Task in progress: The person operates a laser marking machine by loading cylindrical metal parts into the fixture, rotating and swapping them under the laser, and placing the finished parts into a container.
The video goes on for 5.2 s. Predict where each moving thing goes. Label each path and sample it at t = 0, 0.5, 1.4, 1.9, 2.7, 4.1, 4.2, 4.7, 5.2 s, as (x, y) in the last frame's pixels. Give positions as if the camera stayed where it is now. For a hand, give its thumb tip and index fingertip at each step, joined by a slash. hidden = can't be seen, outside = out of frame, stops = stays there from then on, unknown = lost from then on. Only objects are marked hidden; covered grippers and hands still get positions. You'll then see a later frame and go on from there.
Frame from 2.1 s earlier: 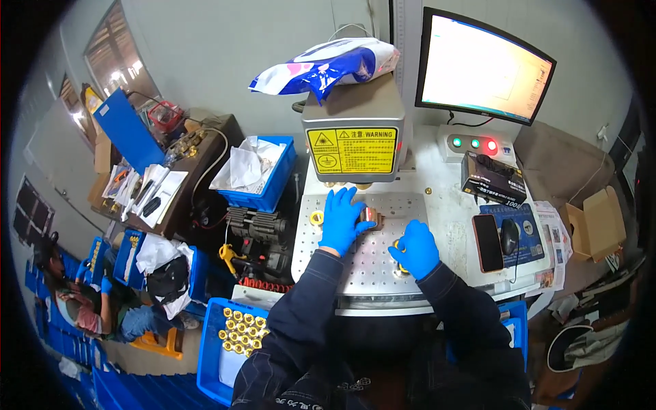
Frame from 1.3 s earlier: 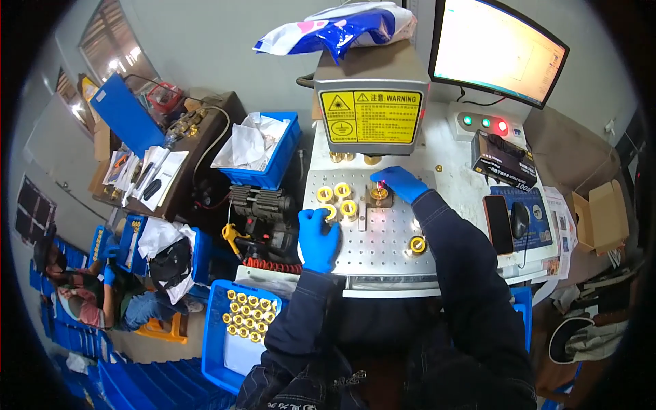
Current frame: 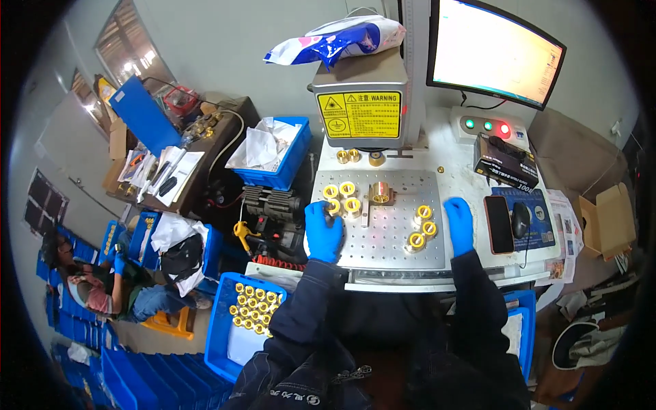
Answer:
bunch of brass fittings with yellow caps: (342, 199) (353, 199) (339, 198) (223, 331) (270, 343) (275, 341) (270, 343) (267, 345) (264, 347)
left hand: (338, 219)/(329, 207) (357, 200)/(355, 193) (342, 190)/(343, 190) (228, 328)/(225, 319) (276, 347)/(280, 340) (246, 316)/(244, 317) (244, 317)/(239, 318) (336, 204)/(328, 186) (386, 202)/(379, 180)
right hand: (446, 206)/(446, 203) (460, 220)/(457, 220) (460, 210)/(458, 214) (462, 209)/(456, 209) (468, 210)/(463, 210) (457, 219)/(455, 218) (459, 220)/(457, 218) (446, 217)/(447, 216) (415, 256)/(419, 245)

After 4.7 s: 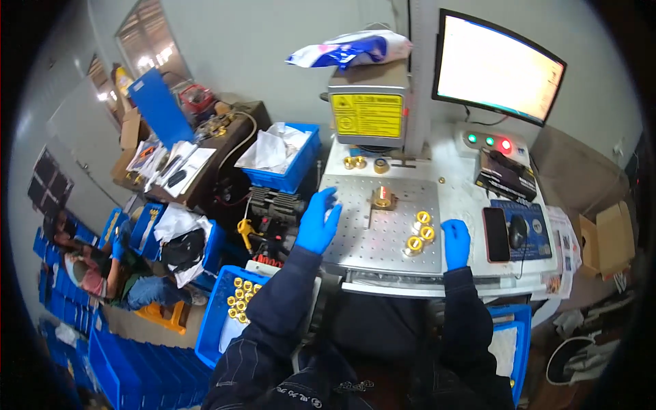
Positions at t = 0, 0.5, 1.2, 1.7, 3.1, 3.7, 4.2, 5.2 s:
brass fitting with yellow cap: (382, 197) (386, 200) hidden hidden hidden hidden hidden (341, 193)
brass fitting with yellow cap: (414, 245) (416, 248) (393, 196) (387, 200) stops
left hand: (339, 207)/(333, 190) (387, 209)/(382, 188) (350, 199)/(350, 191) (354, 193)/(351, 192) (360, 194)/(351, 185) (362, 194)/(351, 184) (360, 196)/(349, 183) (348, 200)/(338, 185)
right hand: (445, 228)/(445, 227) (413, 262)/(417, 252) (397, 185)/(393, 184) (372, 186)/(390, 196) (428, 240)/(442, 222) (433, 240)/(442, 219) (434, 239)/(443, 218) (423, 245)/(433, 240)

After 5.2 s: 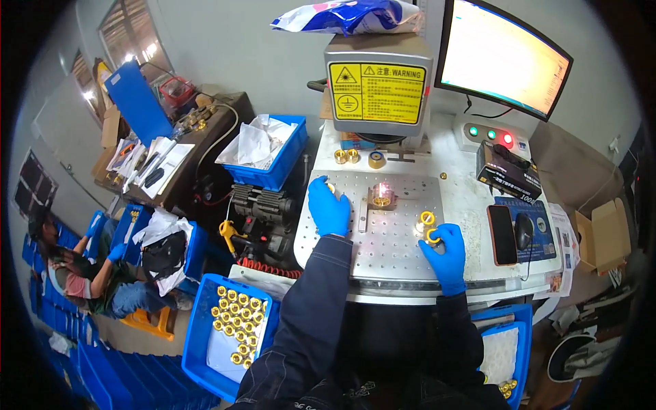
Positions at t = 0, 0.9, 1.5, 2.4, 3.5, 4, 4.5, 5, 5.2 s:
brass fitting with yellow cap: (382, 195) (382, 195) (356, 183) (349, 189) stops
brass fitting with yellow cap: (433, 236) (431, 235) (428, 221) (383, 193) stops
left hand: (338, 195)/(326, 178) (366, 190)/(362, 174) (365, 190)/(349, 175) (355, 195)/(346, 187) stops
right hand: (423, 243)/(435, 238) (420, 242)/(432, 235) (431, 215)/(431, 217) (365, 173)/(380, 184) (417, 224)/(431, 206) (423, 224)/(435, 204) stops

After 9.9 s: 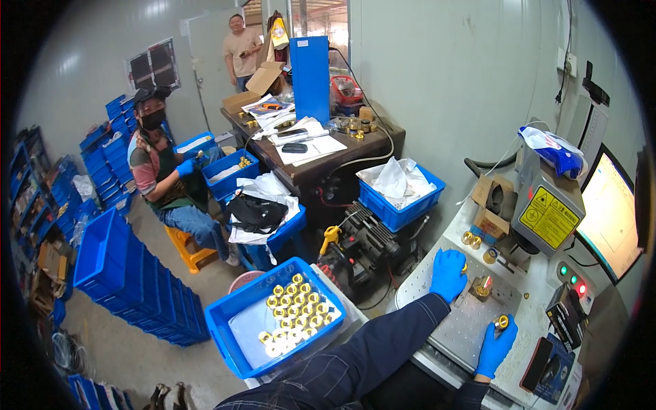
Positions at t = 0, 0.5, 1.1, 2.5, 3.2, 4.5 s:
brass fitting with yellow cap: (483, 286) (483, 286) (483, 286) (483, 286) (483, 286) (458, 279)
brass fitting with yellow cap: (501, 322) (501, 323) (501, 322) (501, 322) (498, 322) (500, 304)
left hand: (464, 273)/(462, 263) (463, 274)/(462, 263) (463, 274)/(462, 262) (463, 273)/(462, 261) (460, 272)/(458, 263) (459, 292)/(457, 278)
right hand: (494, 326)/(509, 316) (494, 326)/(509, 316) (493, 326)/(509, 316) (493, 327)/(509, 316) (491, 325)/(503, 319) (502, 308)/(506, 298)

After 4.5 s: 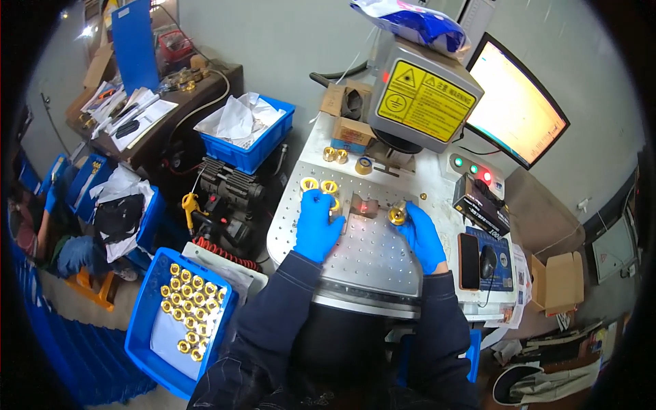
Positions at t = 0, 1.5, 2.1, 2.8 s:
brass fitting with yellow cap: (397, 214) (366, 205) (359, 201) hidden
right hand: (400, 218)/(401, 206) (353, 185)/(362, 200) (354, 188)/(363, 198) outside/(130, 318)

